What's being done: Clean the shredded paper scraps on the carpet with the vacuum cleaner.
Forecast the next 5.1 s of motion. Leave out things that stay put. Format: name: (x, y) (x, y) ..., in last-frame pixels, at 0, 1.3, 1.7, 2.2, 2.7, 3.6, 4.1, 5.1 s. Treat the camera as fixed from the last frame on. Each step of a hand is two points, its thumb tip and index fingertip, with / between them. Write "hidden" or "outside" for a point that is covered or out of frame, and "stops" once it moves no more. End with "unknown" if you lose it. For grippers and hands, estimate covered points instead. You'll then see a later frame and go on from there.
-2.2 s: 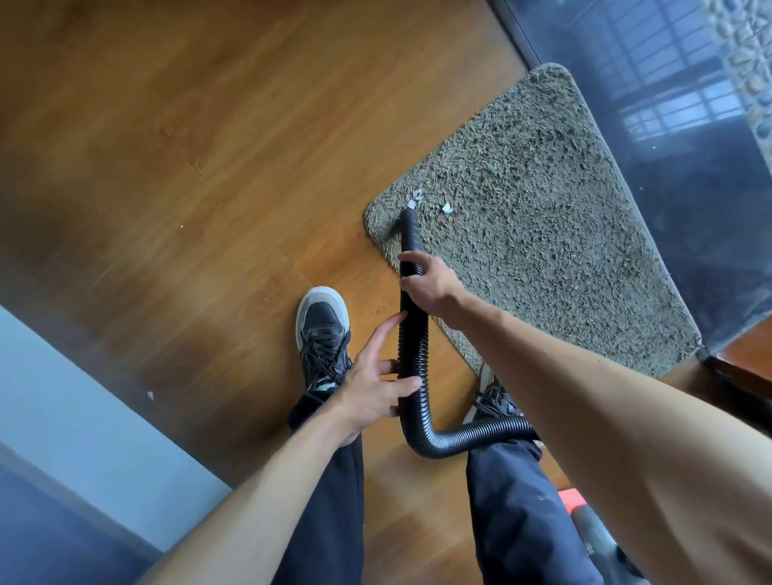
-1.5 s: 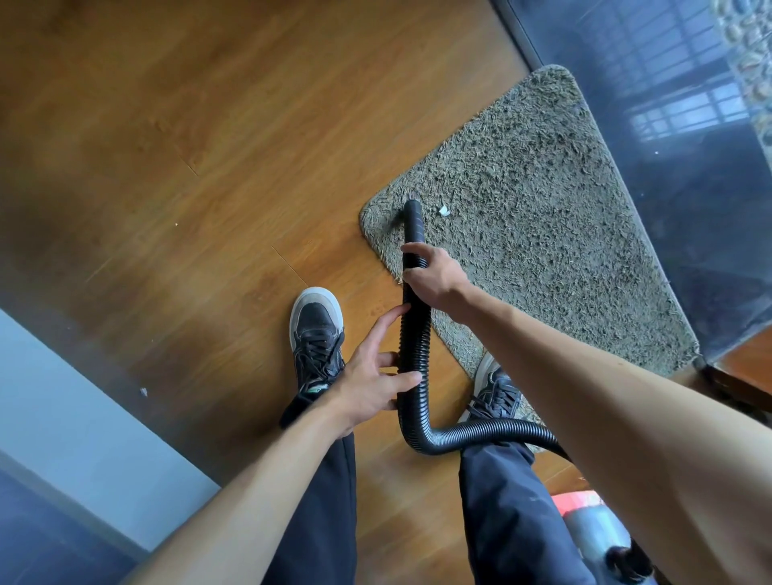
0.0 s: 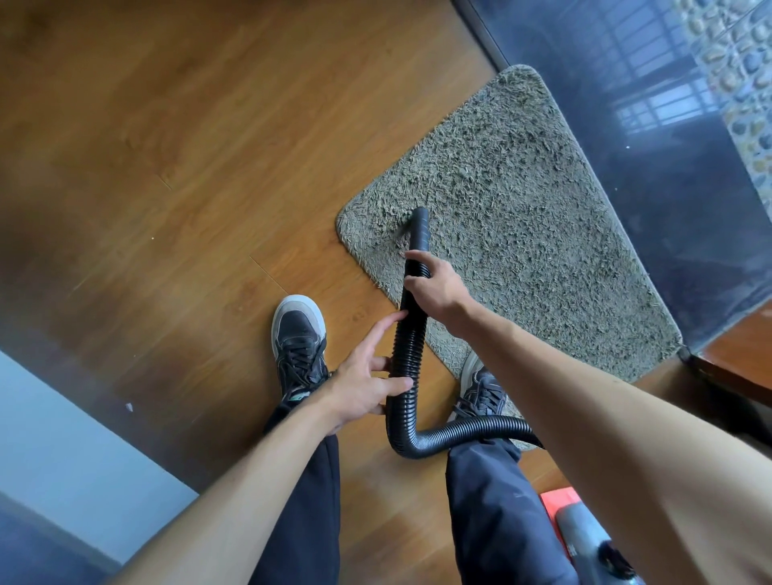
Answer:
black ribbed vacuum hose: (402, 410) (421, 405) (424, 404) (394, 408) (393, 410) (397, 411) (443, 426) (454, 461)
left hand: (414, 382)/(413, 313) (434, 369)/(432, 302) (442, 368)/(442, 301) (403, 378)/(391, 314) (403, 381)/(393, 313) (406, 380)/(394, 315) (474, 387)/(486, 327) (481, 432)/(527, 362)
right hand: (413, 282)/(404, 252) (425, 276)/(407, 247) (443, 275)/(434, 245) (392, 283)/(378, 252) (396, 282)/(385, 251) (394, 283)/(383, 252) (480, 300)/(479, 274) (543, 314)/(568, 285)

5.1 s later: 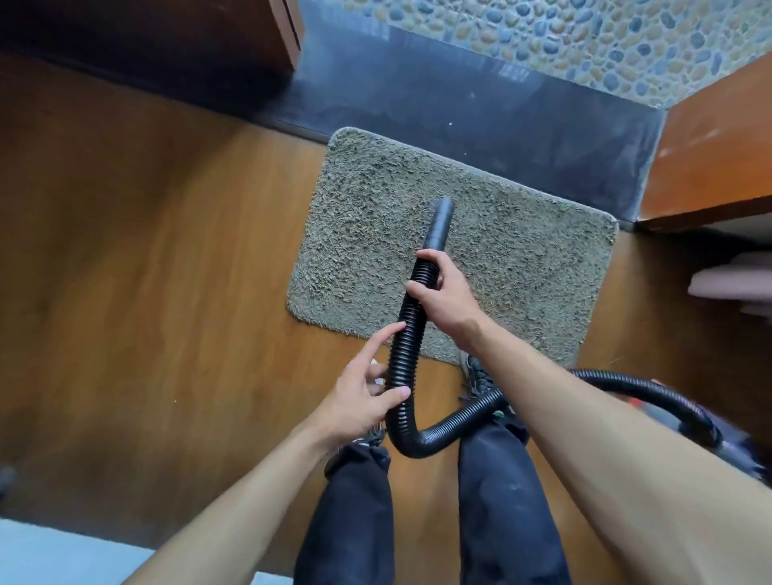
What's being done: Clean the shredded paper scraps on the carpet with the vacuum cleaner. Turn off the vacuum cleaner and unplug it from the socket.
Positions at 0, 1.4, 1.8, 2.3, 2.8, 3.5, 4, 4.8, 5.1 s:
black ribbed vacuum hose: (402, 422) outside outside outside outside outside outside outside outside
left hand: (408, 389)/(405, 323) outside/(728, 581) outside outside outside outside outside outside outside
right hand: (407, 284)/(413, 255) (754, 543)/outside outside outside outside (717, 564)/(753, 559) (748, 531)/outside (696, 576)/(695, 555) (682, 567)/(685, 552)

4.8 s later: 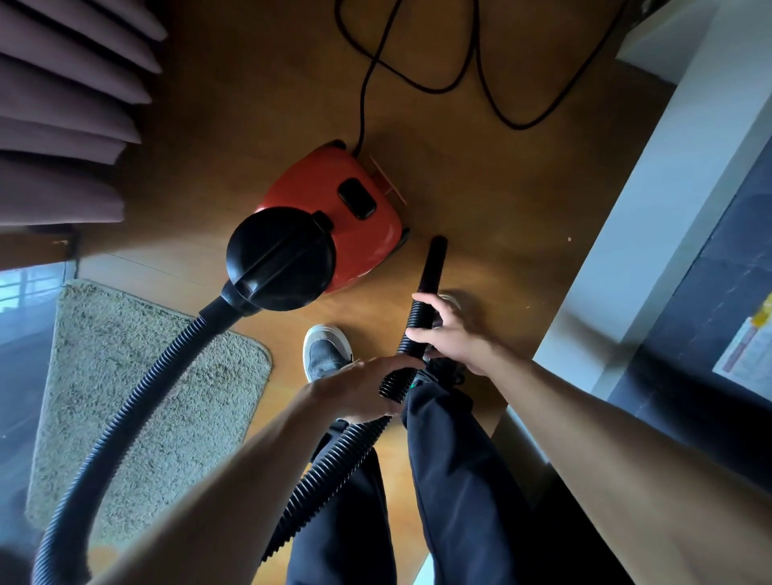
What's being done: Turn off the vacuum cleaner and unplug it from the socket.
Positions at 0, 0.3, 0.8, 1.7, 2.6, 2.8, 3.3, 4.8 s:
black ribbed vacuum hose: (296, 513) (275, 541) (296, 523) (562, 204) stops
left hand: (401, 404)/(424, 359) (395, 416)/(412, 366) (382, 435)/(397, 386) (372, 355)/(366, 289) unknown
right hand: (411, 334)/(411, 299) (408, 336)/(413, 302) (401, 360)/(409, 328) (417, 319)/(439, 268) unknown

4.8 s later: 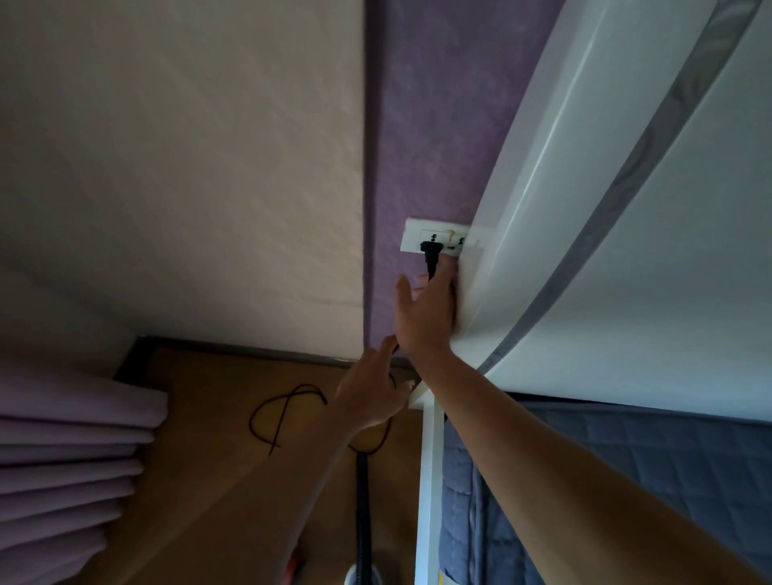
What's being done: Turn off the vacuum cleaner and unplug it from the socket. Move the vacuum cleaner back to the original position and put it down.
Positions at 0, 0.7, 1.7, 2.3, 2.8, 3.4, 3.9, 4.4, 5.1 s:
black power cord with plug: (397, 346) (407, 369) (410, 423) (358, 420) (275, 458) (241, 495) (269, 514) (289, 503) (299, 487)
left hand: (414, 374)/(408, 338) (382, 388)/(394, 370) (360, 451)/(371, 441) (259, 516)/(265, 511) outside outside outside outside outside
right hand: (400, 275)/(439, 253) (432, 270)/(437, 265) (405, 332)/(401, 336) (254, 375)/(262, 373) (22, 494)/(30, 489) outside outside outside outside

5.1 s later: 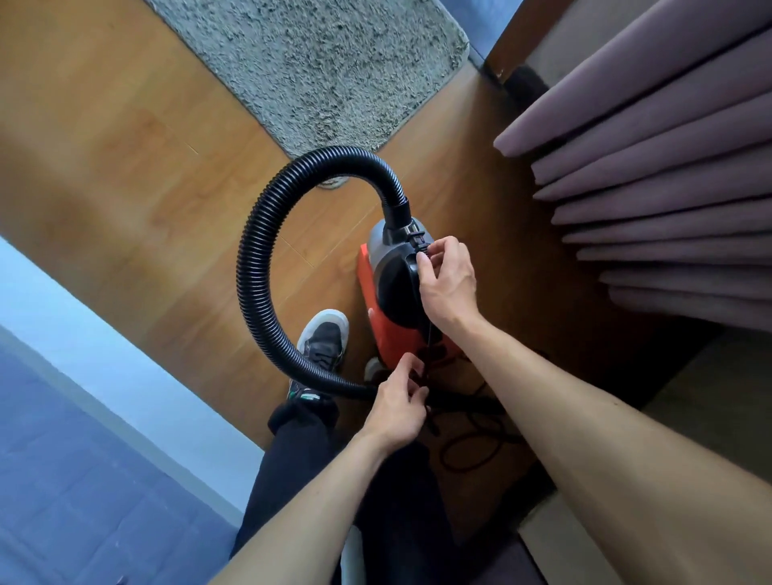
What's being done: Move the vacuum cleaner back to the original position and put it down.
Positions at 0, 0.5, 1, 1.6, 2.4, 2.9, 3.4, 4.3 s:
red and black canister vacuum cleaner: (404, 296) (404, 296) (404, 296) (406, 296) (421, 282) outside hidden hidden
black ribbed vacuum hose: (257, 308) (257, 308) (257, 308) (241, 304) (35, 220) hidden hidden hidden
black power cord with plug: (429, 341) (426, 343) (416, 340) (407, 343) (405, 342) hidden hidden hidden
left hand: (421, 386)/(428, 374) (417, 374)/(418, 365) (317, 343)/(287, 329) (301, 356)/(279, 340) (219, 275)/(188, 265) unknown
right hand: (422, 250)/(428, 254) (411, 260)/(417, 258) (409, 260)/(416, 253) (402, 274)/(421, 260) (384, 216)/(402, 208) unknown

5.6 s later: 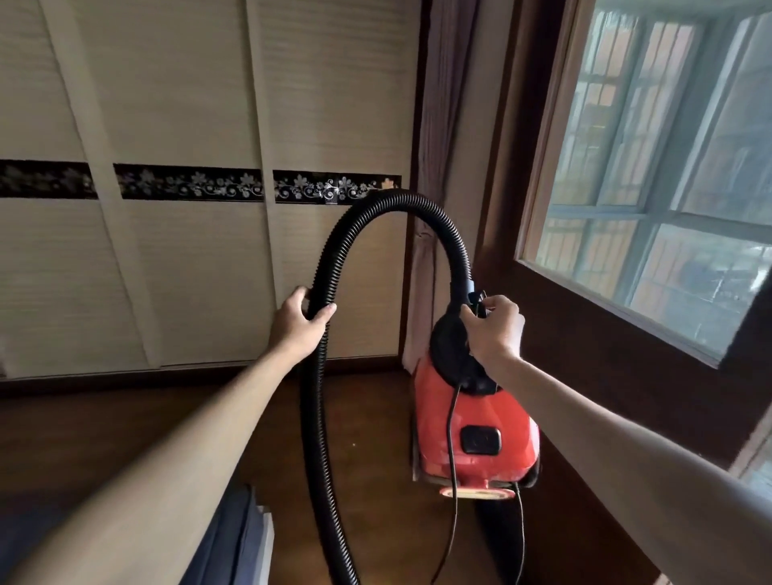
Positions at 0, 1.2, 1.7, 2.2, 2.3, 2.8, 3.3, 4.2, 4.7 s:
red and black canister vacuum cleaner: (473, 410) (391, 288) (382, 271) (379, 258) (381, 256) (386, 253) (392, 256) (393, 279) (387, 293)
black ribbed vacuum hose: (320, 308) (320, 248) (322, 238) (334, 227) (336, 227) (353, 226) (375, 230) (398, 250) (398, 270)
black power cord with plug: (452, 470) (383, 308) (374, 286) (372, 269) (373, 267) (378, 261) (379, 265) (376, 285) (366, 297)
left hand: (333, 305)/(317, 306) (326, 249)/(318, 251) (327, 237)/(321, 238) (339, 229)/(334, 228) (341, 227)/(336, 226) (356, 225)/(354, 225) (378, 230)/(377, 229) (401, 247)/(403, 248) (401, 267)/(405, 269)
right hand: (460, 305)/(476, 314) (388, 247)/(393, 248) (380, 235)/(385, 238) (382, 230)/(384, 231) (383, 229)/(386, 230) (392, 229)/(393, 231) (406, 237)/(408, 240) (413, 262)/(416, 266) (407, 282)/(409, 285)

